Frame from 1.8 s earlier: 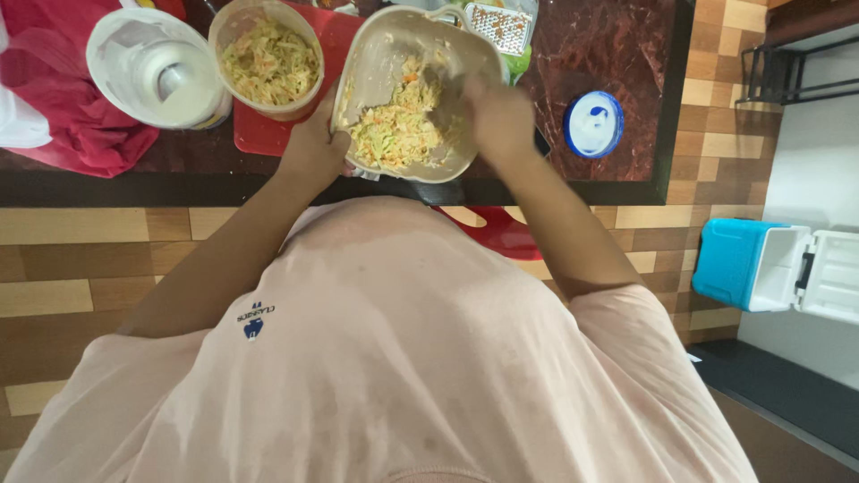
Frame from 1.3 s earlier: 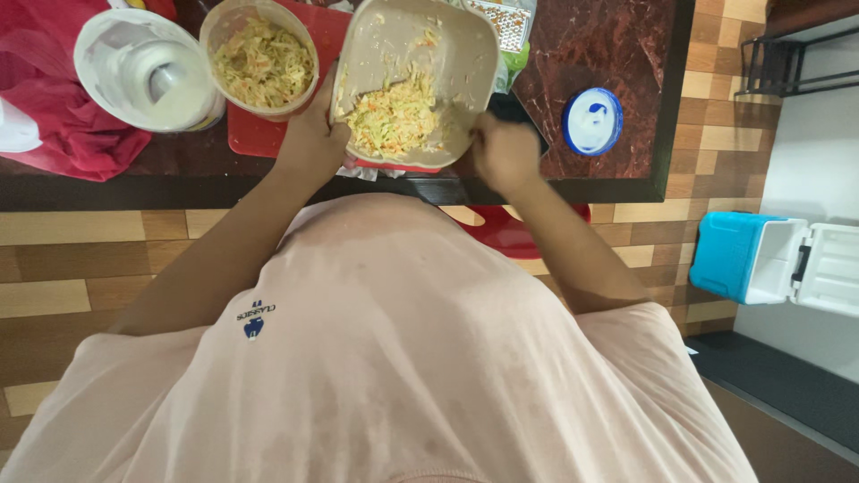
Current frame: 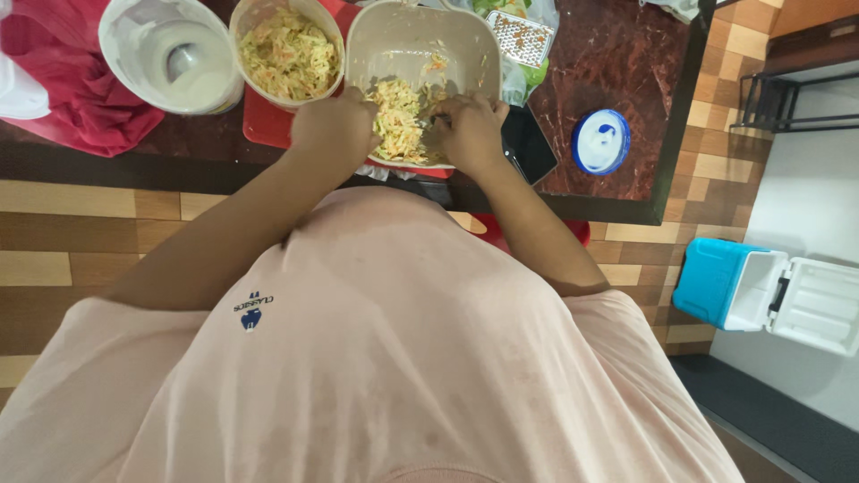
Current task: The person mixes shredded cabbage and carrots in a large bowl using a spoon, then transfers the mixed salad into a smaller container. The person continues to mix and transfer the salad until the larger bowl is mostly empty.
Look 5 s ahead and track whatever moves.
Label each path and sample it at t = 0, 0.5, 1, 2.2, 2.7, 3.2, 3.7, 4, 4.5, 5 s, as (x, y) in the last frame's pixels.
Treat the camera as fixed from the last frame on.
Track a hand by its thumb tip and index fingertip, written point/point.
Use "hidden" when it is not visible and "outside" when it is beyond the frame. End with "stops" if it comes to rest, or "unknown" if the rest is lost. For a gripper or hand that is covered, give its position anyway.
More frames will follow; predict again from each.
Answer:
metal spoon: (429, 121) (431, 124) (450, 112) hidden (346, 22) (365, 16) (355, 40) (357, 37) (432, 36) (410, 122)
shredded cabbage and carrot salad: (397, 121) (403, 124) (422, 120) (389, 100) (389, 100) (389, 100) (389, 100) (389, 100) (389, 100) (408, 118)
left hand: (373, 139)/(363, 125) (379, 144)/(382, 114) (405, 121)/(407, 95) (290, 65)/(274, 29) (287, 77)/(277, 41) (290, 79)/(277, 38) (265, 94)/(288, 39) (249, 114)/(282, 65) (331, 146)/(327, 113) (357, 116)/(348, 96)
right hand: (439, 126)/(436, 120) (437, 127)/(437, 122) (469, 108)/(469, 98) (378, 8)/outside (372, 34)/(380, 28) (391, 35)/(395, 28) (389, 61)/(396, 56) (394, 61)/(401, 57) (458, 57)/(455, 47) (449, 137)/(433, 126)

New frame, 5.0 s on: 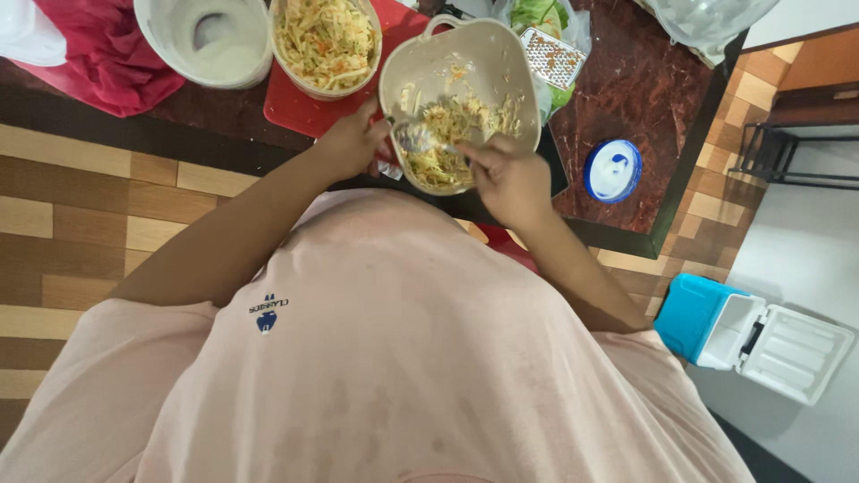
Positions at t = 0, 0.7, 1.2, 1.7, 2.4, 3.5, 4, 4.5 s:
large beige mixing bowl: (459, 105) (448, 112) (443, 54) outside outside outside outside outside
metal spoon: (440, 142) (478, 115) (465, 24) outside hidden outside outside outside
shredded cabbage and carrot salad: (443, 141) (438, 143) (433, 56) outside outside outside outside outside
left hand: (386, 126)/(377, 103) (385, 128)/(388, 99) (362, 31)/outside unknown
right hand: (476, 162)/(463, 149) (511, 137)/(499, 118) (539, 18)/outside outside outside outside outside (429, 1)/outside

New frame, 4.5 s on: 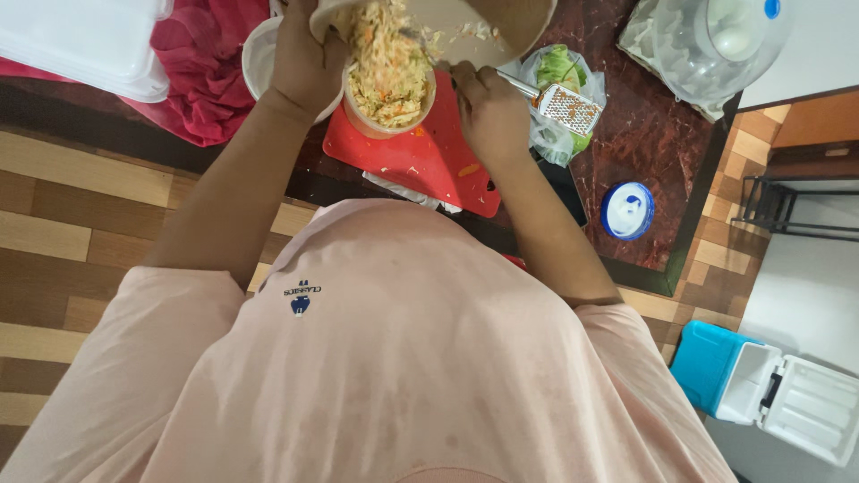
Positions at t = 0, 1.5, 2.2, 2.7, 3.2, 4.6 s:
large beige mixing bowl: (436, 13) outside (444, 22) stops
metal spoon: (429, 54) (498, 42) (406, 89) (455, 93) (424, 106) (433, 61)
shredded cabbage and carrot salad: (389, 56) (396, 69) (393, 96) (396, 91) (397, 94) (391, 102)
right hand: (461, 90)/(458, 73) (507, 91)/(509, 61) (446, 126)/(436, 99) (473, 130)/(471, 110) (457, 144)/(452, 124) (466, 118)/(455, 85)

